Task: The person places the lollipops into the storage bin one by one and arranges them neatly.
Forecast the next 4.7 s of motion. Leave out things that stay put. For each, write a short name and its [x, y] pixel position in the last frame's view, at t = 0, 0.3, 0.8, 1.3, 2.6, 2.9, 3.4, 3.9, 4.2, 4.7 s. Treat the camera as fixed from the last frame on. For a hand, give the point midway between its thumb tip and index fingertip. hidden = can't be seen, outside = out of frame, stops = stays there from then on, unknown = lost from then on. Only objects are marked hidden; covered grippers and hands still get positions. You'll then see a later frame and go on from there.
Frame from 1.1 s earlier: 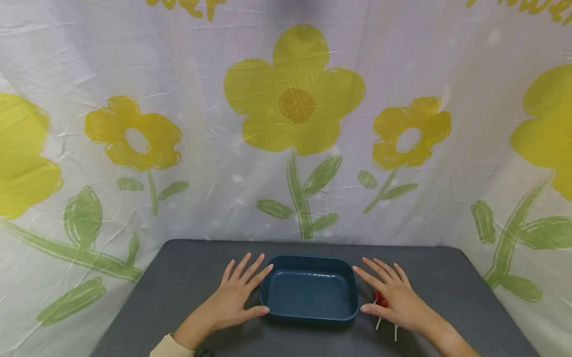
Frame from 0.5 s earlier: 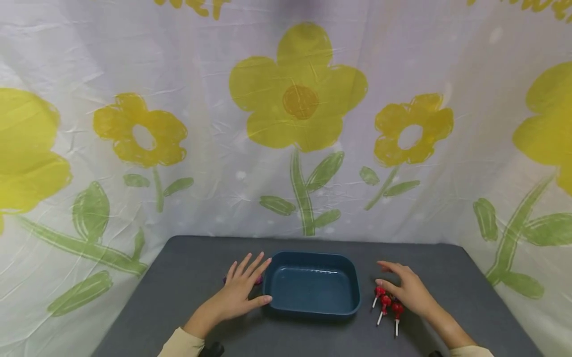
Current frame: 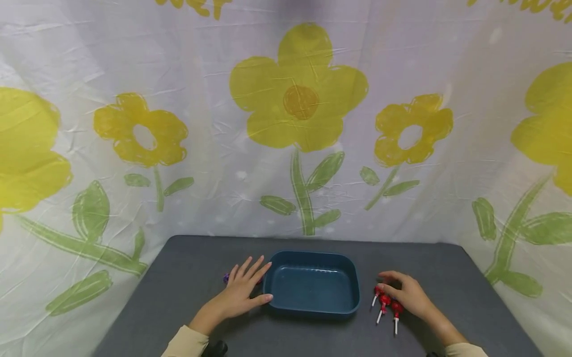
red lollipop: [377, 295] [377, 295] [376, 293] [375, 294] [373, 274] [370, 269] [357, 266] [345, 264] [339, 265] [328, 265]
right hand: [371, 278] [370, 282] [369, 286] [369, 286] [367, 267] [363, 261] [351, 259] [339, 257] [332, 257] [320, 257]

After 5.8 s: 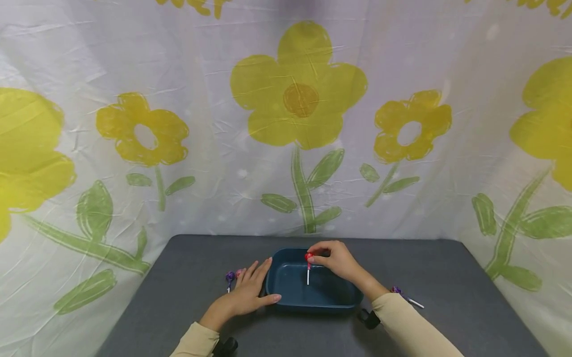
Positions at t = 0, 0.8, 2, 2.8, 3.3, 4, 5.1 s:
red lollipop: [309, 264] [294, 270] [285, 272] [282, 273] stops
right hand: [301, 256] [288, 262] [279, 265] [276, 264] stops

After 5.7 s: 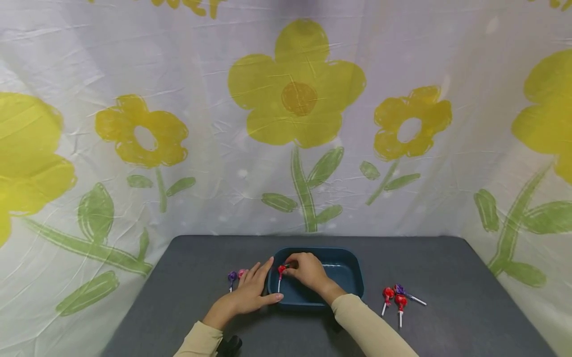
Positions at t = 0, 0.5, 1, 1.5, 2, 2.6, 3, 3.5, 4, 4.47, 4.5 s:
right hand: [279, 267] [290, 260] [303, 259] [324, 258] [347, 260] [363, 266] [369, 271] [376, 278] [380, 282] stops

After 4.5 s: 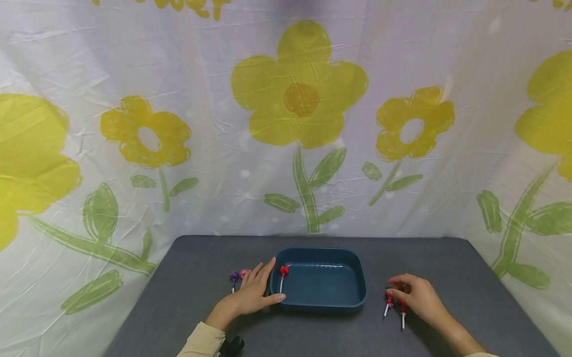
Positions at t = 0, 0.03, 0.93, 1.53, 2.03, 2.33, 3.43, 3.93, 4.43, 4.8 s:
red lollipop: [390, 300] [390, 300] [390, 300] [386, 300] [385, 301] [384, 299] [375, 280] [361, 272] [344, 271] [334, 271]
right hand: [381, 287] [381, 287] [381, 289] [375, 292] [374, 292] [374, 291] [367, 270] [352, 263] [335, 263] [325, 263]

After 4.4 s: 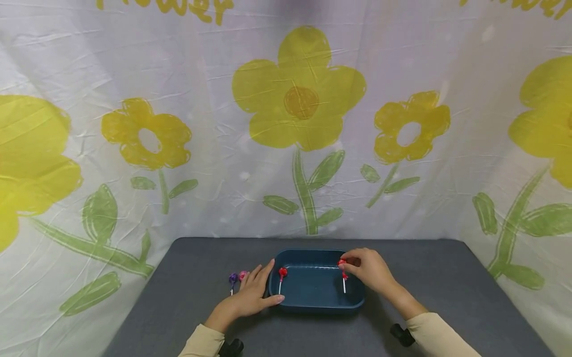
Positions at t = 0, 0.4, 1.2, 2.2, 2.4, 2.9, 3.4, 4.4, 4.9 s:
red lollipop: [343, 272] [333, 271] [316, 271] [301, 273] [298, 274] [294, 275] stops
right hand: [334, 264] [324, 264] [307, 263] [293, 263] [290, 264] [287, 266] [286, 268] stops

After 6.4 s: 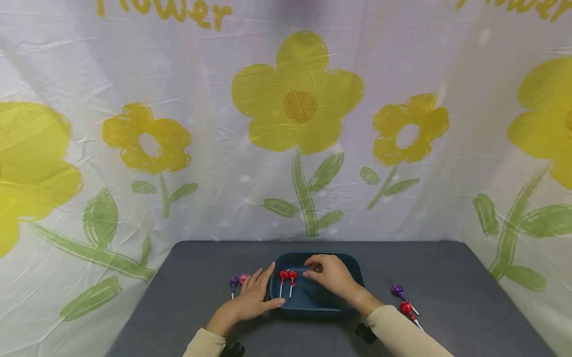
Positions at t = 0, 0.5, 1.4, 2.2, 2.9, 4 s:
right hand: [299, 269] [313, 267] [345, 262] [369, 264] [381, 272] [390, 284]

